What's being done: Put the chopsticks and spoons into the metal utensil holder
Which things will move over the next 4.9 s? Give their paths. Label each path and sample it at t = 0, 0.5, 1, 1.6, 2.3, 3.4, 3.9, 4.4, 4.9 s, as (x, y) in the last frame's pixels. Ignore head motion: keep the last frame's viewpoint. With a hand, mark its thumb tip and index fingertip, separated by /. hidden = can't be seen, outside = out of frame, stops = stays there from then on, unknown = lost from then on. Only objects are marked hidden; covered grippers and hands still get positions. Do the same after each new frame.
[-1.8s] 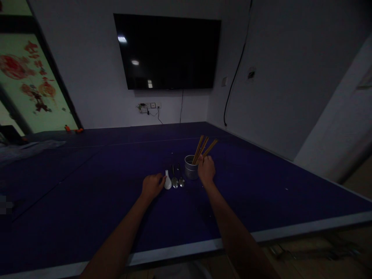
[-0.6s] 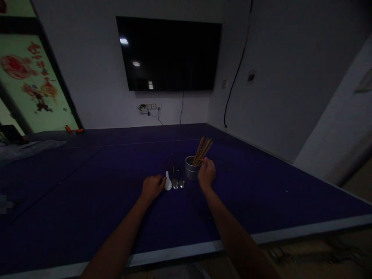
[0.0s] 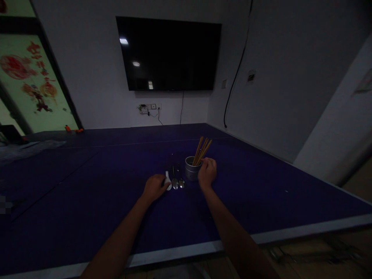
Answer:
white ceramic spoon: (168, 182) (168, 182) (167, 180) (166, 171) (181, 166) (198, 162) (198, 164) stops
left hand: (170, 183)/(166, 181) (172, 190)/(171, 178) (170, 189)/(171, 179) (169, 182)/(169, 168) (172, 183)/(177, 172) (168, 180)/(169, 181) stops
right hand: (207, 160)/(201, 160) (199, 163)/(194, 167) (173, 175)/(175, 183) (175, 173)/(175, 178) (181, 167)/(180, 171) (202, 159)/(200, 159) (200, 161)/(197, 160) (197, 163)/(196, 160) (197, 163)/(195, 163)

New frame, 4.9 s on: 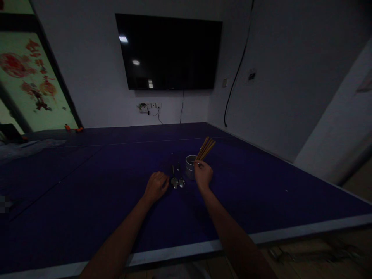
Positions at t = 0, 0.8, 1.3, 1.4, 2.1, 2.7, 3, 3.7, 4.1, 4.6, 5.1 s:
metal spoon: (174, 180) (174, 180) (174, 178) (174, 178) (172, 177) (162, 173) (160, 173) (171, 172) (170, 171) (200, 161) (200, 159)
left hand: (168, 181)/(169, 182) (166, 179)/(167, 179) (166, 178)/(167, 179) (166, 178)/(167, 179) (166, 179)/(167, 179) (166, 175)/(165, 181) (161, 172)/(162, 177) (164, 178)/(169, 177) (165, 177)/(168, 171) stops
right hand: (197, 162)/(195, 162) (176, 171)/(176, 175) (173, 183)/(177, 182) (173, 183)/(178, 183) (173, 183)/(174, 181) (169, 184)/(170, 183) (165, 189)/(166, 186) (171, 175)/(167, 172) (175, 173)/(169, 171) (204, 161)/(198, 159) (199, 158)/(196, 161)

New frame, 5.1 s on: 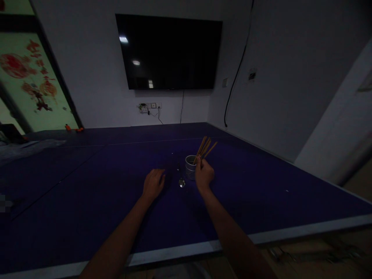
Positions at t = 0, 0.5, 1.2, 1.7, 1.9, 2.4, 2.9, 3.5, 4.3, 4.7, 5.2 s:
metal spoon: (182, 181) (182, 181) (182, 181) (182, 181) (182, 181) (179, 181) (177, 180) (164, 169) (165, 173) (167, 172) (172, 173)
left hand: (165, 176)/(166, 172) (164, 177)/(166, 174) (164, 177)/(165, 176) (165, 177)/(166, 176) (165, 177)/(166, 177) (165, 178)/(165, 179) (165, 177)/(165, 179) (167, 177)/(167, 177) (166, 178)/(167, 176) (166, 178)/(166, 178) (169, 180)/(168, 181)
right hand: (199, 158)/(197, 161) (197, 160)/(197, 165) (199, 159)/(199, 160) (201, 159)/(207, 156) (201, 158)/(211, 154) (174, 176)/(177, 175) (177, 182)/(182, 181) (170, 181)/(170, 179) (170, 182)/(165, 175) (169, 177)/(169, 168) (174, 173)/(170, 172)

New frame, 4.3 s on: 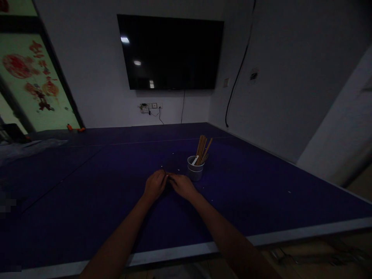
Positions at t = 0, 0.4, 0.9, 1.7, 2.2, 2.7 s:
metal spoon: (166, 174) (167, 172) (172, 173) (204, 158) stops
right hand: (170, 182)/(166, 175) (170, 177)/(169, 168) (174, 174)/(170, 172) (202, 159)/(199, 160) (198, 161)/(197, 163) (200, 160)/(209, 153)

